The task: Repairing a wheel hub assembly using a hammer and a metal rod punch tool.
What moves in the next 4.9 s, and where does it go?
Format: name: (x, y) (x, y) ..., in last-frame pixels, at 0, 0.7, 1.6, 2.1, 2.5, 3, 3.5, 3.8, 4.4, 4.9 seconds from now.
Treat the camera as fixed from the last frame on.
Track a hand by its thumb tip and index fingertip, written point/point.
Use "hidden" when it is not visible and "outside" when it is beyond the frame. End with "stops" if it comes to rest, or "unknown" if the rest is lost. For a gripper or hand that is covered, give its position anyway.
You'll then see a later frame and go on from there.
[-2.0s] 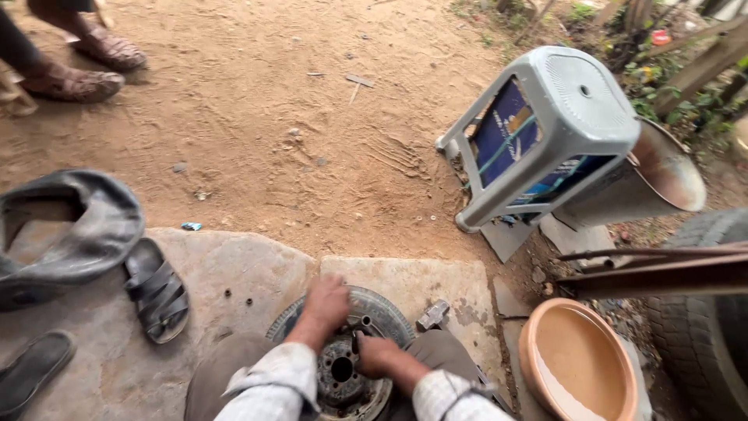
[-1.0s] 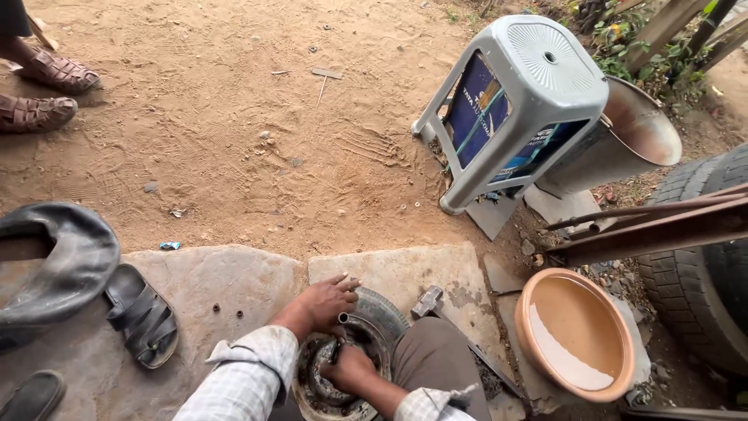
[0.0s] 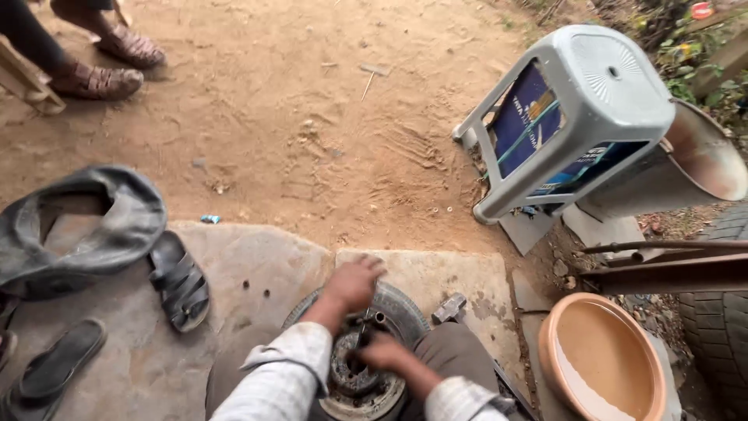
metal cross lug wrench: (369, 324) (363, 319) (368, 318) (365, 308) (364, 309) (362, 314) (360, 312) (363, 308) (365, 301) (374, 320)
left hand: (371, 281)/(384, 271) (358, 365)/(354, 358) (366, 318)/(360, 325) (360, 320)/(376, 309) (366, 317)/(362, 318) (364, 315)/(359, 306) (365, 321)/(359, 335) (341, 282)/(339, 275) (315, 267)/(312, 258) (344, 299)/(338, 285)
right hand: (347, 356)/(354, 349) (380, 280)/(363, 268) (359, 313)/(367, 308) (363, 304)/(369, 296) (357, 313)/(359, 300) (363, 310)/(367, 304) (360, 311)/(376, 305) (368, 311)/(372, 306) (380, 291)/(385, 283) (385, 311)/(393, 306)

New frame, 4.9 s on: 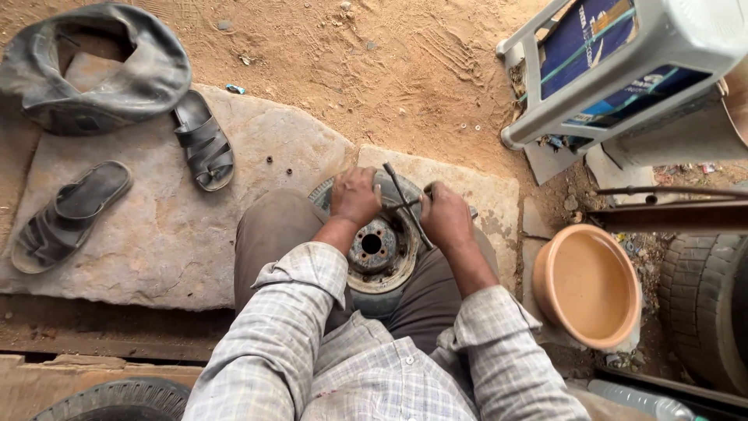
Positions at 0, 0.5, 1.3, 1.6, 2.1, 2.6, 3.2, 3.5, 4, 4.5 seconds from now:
metal cross lug wrench: (407, 205) (410, 206) (408, 206) (390, 200) (369, 209) (371, 208) (359, 209) (338, 241) (361, 189) (367, 188)
small wheel with tire and rusty hub: (370, 243) (373, 234) (361, 229) stops
left hand: (376, 185)/(371, 172) (372, 188)/(379, 173) (400, 211)/(401, 195) (389, 199)/(378, 191) (378, 204)/(364, 191) (371, 212)/(349, 199) (353, 217)/(335, 219) (349, 228)/(339, 245) (345, 191)/(354, 168) (356, 202)/(347, 196)
right hand: (420, 196)/(427, 195) (421, 197)/(429, 196) (411, 203)/(420, 198) (402, 191)/(412, 184) (410, 207)/(385, 210) (414, 206)/(399, 208) (402, 191)/(398, 201) (298, 179)/(304, 195) (373, 152)/(377, 167) (369, 181)/(374, 174)

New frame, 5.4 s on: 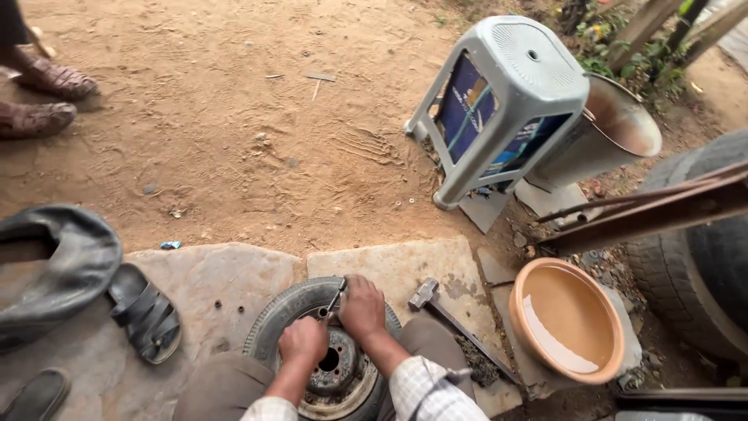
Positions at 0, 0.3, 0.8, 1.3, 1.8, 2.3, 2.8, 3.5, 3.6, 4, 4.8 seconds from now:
left hand: (326, 320)/(313, 332) (326, 321)/(323, 296) (327, 325)/(331, 306) (308, 327)/(307, 331) (330, 299)/(336, 284) (321, 363)/(307, 366) (329, 287)/(330, 287) (312, 315)/(311, 282) (325, 324)/(319, 300) (324, 320)/(316, 328) (326, 323)/(316, 322)
right hand: (342, 297)/(348, 278) (314, 344)/(313, 340) (317, 344)/(318, 347) (328, 291)/(323, 276) (294, 367)/(315, 349) (333, 290)/(323, 275) (308, 363)/(321, 359) (342, 290)/(347, 283) (346, 308)/(348, 299) (313, 311)/(330, 294) (325, 320)/(326, 310)

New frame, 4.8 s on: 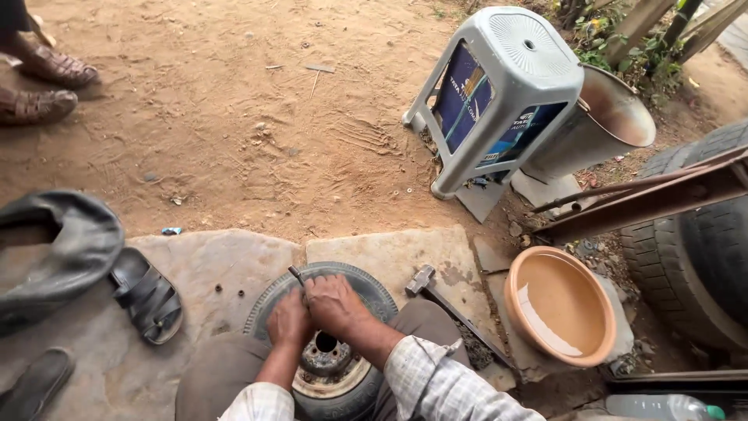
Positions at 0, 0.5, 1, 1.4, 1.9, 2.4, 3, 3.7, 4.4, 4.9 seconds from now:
metal cross lug wrench: (313, 298) (307, 306) (302, 300) (313, 298) (327, 302) (324, 307) (330, 315) (328, 315) (333, 304) (320, 295)
left hand: (313, 308)/(304, 307) (318, 301)/(315, 302) (311, 300)/(310, 293) (295, 282)/(289, 267) (291, 291)/(286, 278) (330, 311)/(315, 314) (326, 318)/(314, 316) (333, 336)/(333, 345) (341, 281)/(341, 272) (307, 288)/(292, 304)
right hand: (311, 302)/(313, 293) (313, 306)/(313, 304) (303, 304)/(302, 290) (313, 280)/(321, 274) (331, 287)/(337, 281) (328, 304)/(326, 296) (355, 294)/(345, 300) (318, 281)/(314, 293) (330, 302)/(316, 313) (308, 289)/(330, 299)

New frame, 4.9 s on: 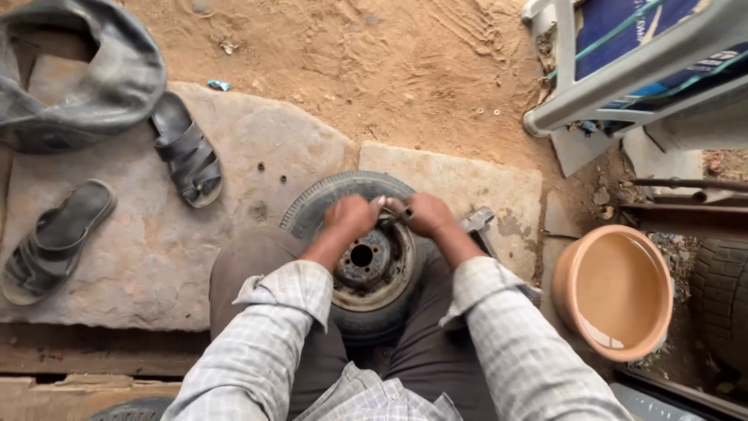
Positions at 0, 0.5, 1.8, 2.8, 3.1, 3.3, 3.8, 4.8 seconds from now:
metal cross lug wrench: (394, 212) (429, 213) (417, 179) (382, 200) (378, 216) (373, 209) stops
small wheel with tire and rusty hub: (360, 255) (360, 255) (363, 239) (361, 249) stops
left hand: (385, 201)/(362, 211) (385, 166)/(382, 182) (328, 259)/(266, 278) (371, 183)/(353, 172) (364, 211)/(370, 185) (350, 207)/(370, 187) (378, 220)/(368, 189) (361, 203)/(359, 190)
right hand: (385, 203)/(402, 219) (423, 221)/(422, 213) (409, 170)/(414, 179) (369, 193)/(379, 195) (370, 205)/(375, 210) (366, 203)/(371, 202) (385, 222)/(384, 219) (378, 220)/(380, 219)

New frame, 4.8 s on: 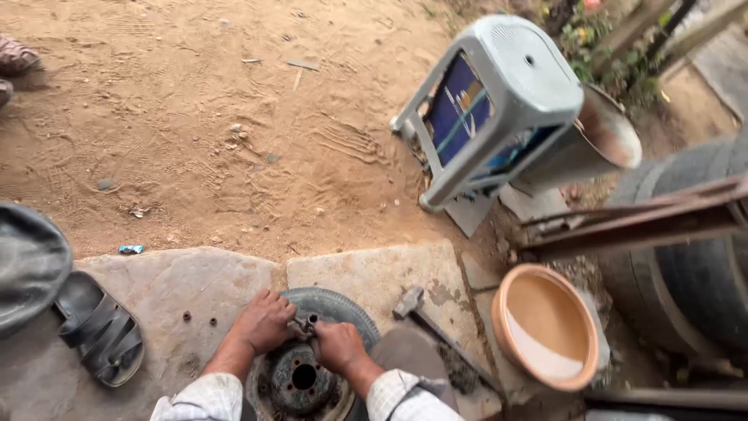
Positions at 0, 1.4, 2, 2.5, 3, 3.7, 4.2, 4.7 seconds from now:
left hand: (292, 327)/(287, 315) (300, 348)/(281, 323) (296, 338)/(282, 321) (299, 338)/(280, 322) (301, 341)/(291, 355) (311, 330)/(283, 335) (310, 334)/(285, 336) (305, 337)/(290, 323)
right hand: (314, 338)/(316, 336) (345, 325)/(335, 344) (338, 325)/(336, 346) (339, 322)/(337, 341) (317, 300)/(318, 306) (337, 276)/(335, 288) (341, 283)/(336, 295) (353, 307)/(345, 316)

